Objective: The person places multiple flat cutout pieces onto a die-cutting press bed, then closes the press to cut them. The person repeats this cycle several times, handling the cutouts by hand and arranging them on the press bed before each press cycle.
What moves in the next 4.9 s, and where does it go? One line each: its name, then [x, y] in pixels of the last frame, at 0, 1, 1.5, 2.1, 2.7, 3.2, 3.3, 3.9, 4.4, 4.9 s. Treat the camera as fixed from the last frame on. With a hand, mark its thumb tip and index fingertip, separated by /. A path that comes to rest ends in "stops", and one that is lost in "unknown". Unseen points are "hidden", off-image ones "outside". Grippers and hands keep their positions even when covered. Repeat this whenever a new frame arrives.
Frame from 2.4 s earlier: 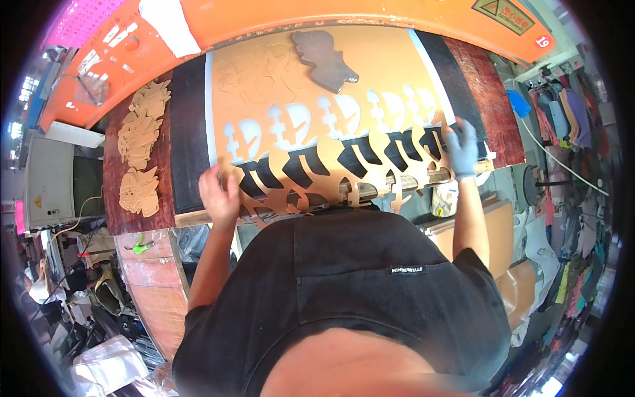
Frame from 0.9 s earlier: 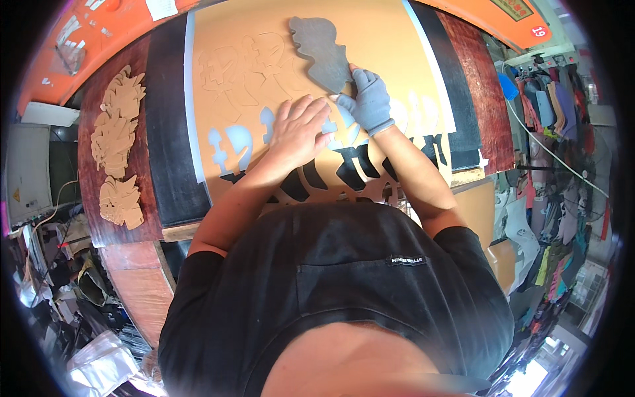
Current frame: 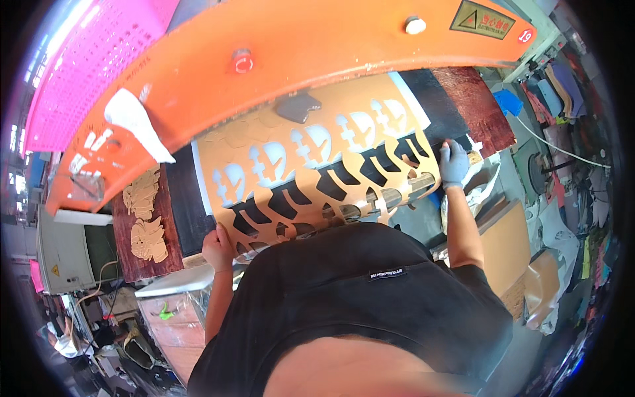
grey metal cutting die: [297, 105] [297, 105] [297, 105] [297, 105] [349, 247] [373, 234] [404, 219] [396, 220] [353, 143] [353, 143]
large tan sheet with cutouts: [313, 164] [323, 190] [326, 191] [350, 254] [358, 259] [358, 259] [358, 259] [358, 259] [358, 259] [361, 272]
red wooden sliding press bed with cutting mat: [313, 159] [322, 172] [320, 193] [344, 262] [360, 267] [360, 267] [360, 267] [360, 267] [360, 267] [367, 279]
left hand: [219, 225]/[223, 239] [210, 225]/[212, 236] [217, 245]/[220, 254] [259, 338]/[259, 342] [339, 272]/[324, 255] [351, 273]/[345, 259] [350, 273]/[345, 258] [349, 274]/[342, 259] [349, 278]/[344, 264] [281, 359]/[273, 358]
right hand: [446, 142]/[447, 138] [431, 144]/[435, 148] [445, 160]/[447, 163] [482, 243]/[480, 249] [360, 280]/[370, 248] [404, 258]/[391, 229] [432, 243]/[413, 217] [410, 256]/[415, 224] [455, 235]/[457, 205] [491, 262]/[491, 262]

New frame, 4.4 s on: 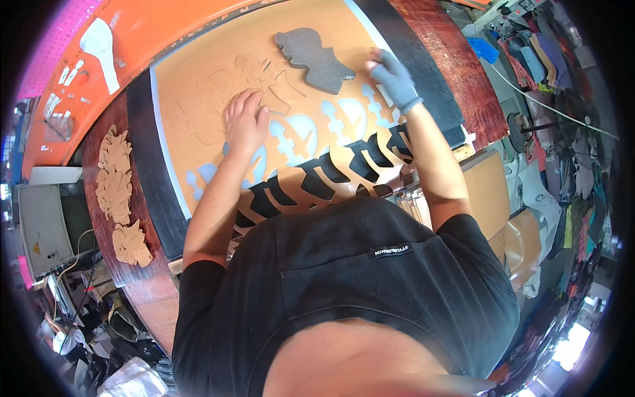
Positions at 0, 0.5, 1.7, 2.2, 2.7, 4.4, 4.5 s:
grey metal cutting die: [315, 60] [315, 60] [315, 60] [315, 60] [315, 60] [407, 178] [407, 178]
large tan sheet with cutouts: [288, 114] [288, 128] [305, 181] [320, 193] [347, 253] [369, 270] [369, 270]
red wooden sliding press bed with cutting mat: [288, 111] [290, 125] [304, 165] [326, 193] [349, 255] [374, 265] [374, 265]
left hand: [264, 110]/[259, 94] [205, 223]/[199, 223] [202, 227]/[198, 234] [227, 266]/[223, 271] [274, 328]/[274, 331] [382, 265]/[380, 252] [383, 265]/[380, 252]
right hand: [369, 69]/[374, 55] [436, 133]/[438, 136] [421, 132]/[424, 133] [442, 168]/[443, 170] [460, 236]/[461, 239] [418, 231]/[434, 206] [419, 231]/[434, 205]

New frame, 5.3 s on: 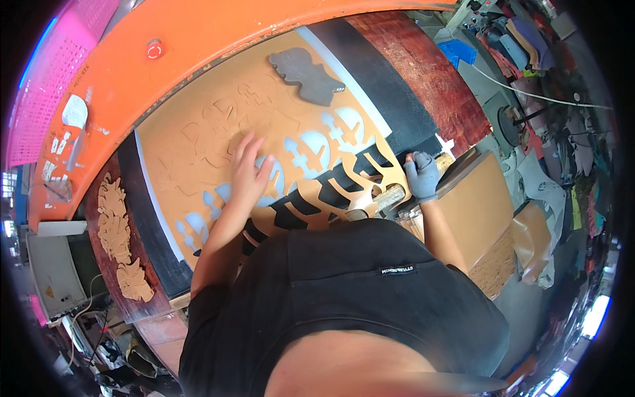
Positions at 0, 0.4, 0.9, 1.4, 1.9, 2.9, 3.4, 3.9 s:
grey metal cutting die: [306, 75] [306, 75] hidden hidden hidden [386, 199] [426, 179] [463, 206]
large tan sheet with cutouts: [268, 154] [275, 189] [288, 218] [298, 224] [307, 230] [348, 298] [348, 298] [352, 306]
red wooden sliding press bed with cutting mat: [273, 149] [276, 174] [287, 190] [289, 185] [293, 187] [315, 237] stops
left hand: [268, 160]/[262, 148] [272, 248]/[263, 247] [272, 243]/[263, 244] [266, 243]/[257, 246] [288, 263]/[276, 268] [388, 320]/[383, 312] [412, 296]/[407, 279] [416, 294]/[410, 276]
right hand: [406, 160]/[409, 160] [399, 155]/[401, 156] [412, 141]/[405, 138] [386, 162]/[390, 160] [408, 181]/[408, 178] [404, 261]/[417, 229] [449, 231]/[445, 213] [461, 250]/[471, 236]

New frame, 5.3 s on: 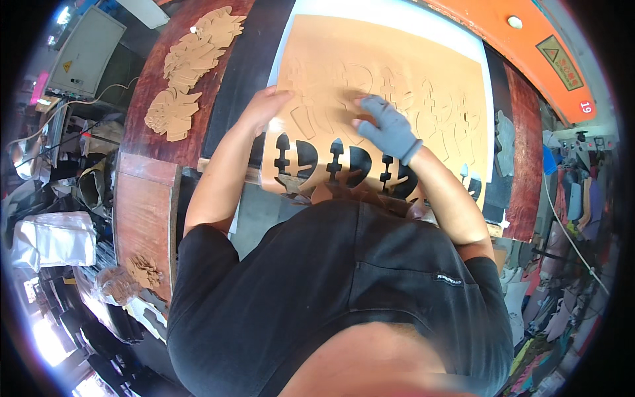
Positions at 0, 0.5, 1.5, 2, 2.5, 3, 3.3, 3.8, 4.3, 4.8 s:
large tan sheet with cutouts: [377, 114] [386, 101] [383, 98] [392, 103] [392, 103] [392, 103] [392, 103] [395, 95] stops
bunch of tan cutout pieces: [303, 97] [325, 83] [396, 64] [386, 78] [367, 78] [368, 75] [375, 68] [358, 68] [379, 76] [396, 76]
left hand: [292, 93]/[295, 92] [306, 84]/[322, 87] [282, 54]/[285, 64] [316, 88]/[311, 84] [331, 77]/[329, 89] [329, 67]/[326, 75] [341, 65]/[346, 70] [347, 64]/[353, 69] [365, 71]/[367, 49] [342, 69]/[347, 50]
right hand: [357, 124]/[359, 103] [318, 81]/[320, 84] [416, 65]/[417, 74] [391, 91]/[389, 89] [370, 90]/[370, 91] [374, 87]/[373, 88] [371, 79]/[372, 83] [362, 79]/[369, 82] [382, 64]/[377, 73] [409, 64]/[403, 66]

